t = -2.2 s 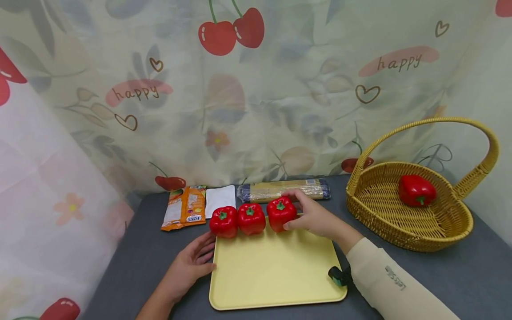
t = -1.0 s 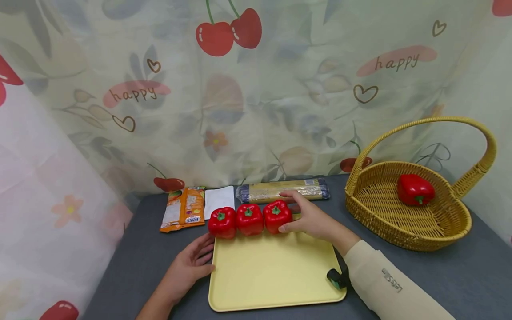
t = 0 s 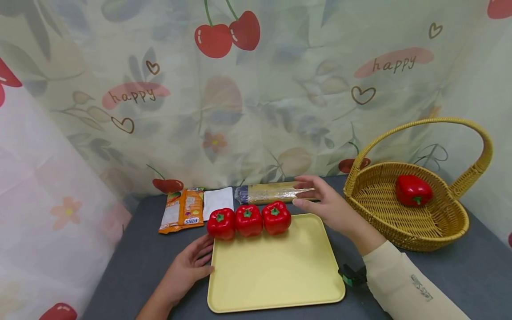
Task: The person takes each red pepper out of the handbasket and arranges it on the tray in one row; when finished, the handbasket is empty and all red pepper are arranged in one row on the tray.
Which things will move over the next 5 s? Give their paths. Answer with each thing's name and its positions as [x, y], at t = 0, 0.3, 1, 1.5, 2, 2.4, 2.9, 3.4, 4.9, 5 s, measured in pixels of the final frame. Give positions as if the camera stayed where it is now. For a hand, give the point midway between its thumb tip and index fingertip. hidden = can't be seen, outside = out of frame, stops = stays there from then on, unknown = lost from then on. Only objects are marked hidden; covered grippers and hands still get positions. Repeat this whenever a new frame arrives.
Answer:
red bell pepper: [414, 190] [414, 190] [414, 190] [414, 190] [414, 190] [414, 190] [414, 190] [409, 191] [396, 194] [396, 194]
right hand: [294, 189] [305, 183] [343, 173] [374, 167] [404, 157] [422, 157] [416, 165] [403, 173] [390, 188] [391, 188]

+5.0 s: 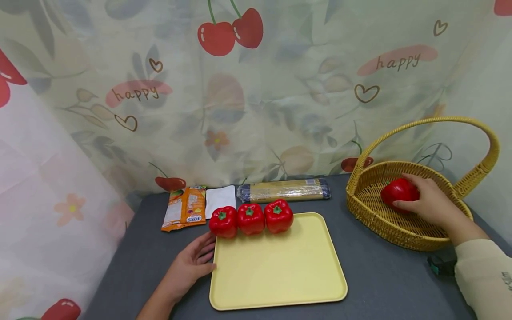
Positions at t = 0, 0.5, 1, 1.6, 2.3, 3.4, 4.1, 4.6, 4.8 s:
red bell pepper: [400, 193] [404, 190] [400, 183] [393, 179] [382, 177] [326, 204] [310, 213] stops
right hand: [394, 187] [400, 184] [396, 180] [390, 177] [381, 176] [326, 200] [312, 208] stops

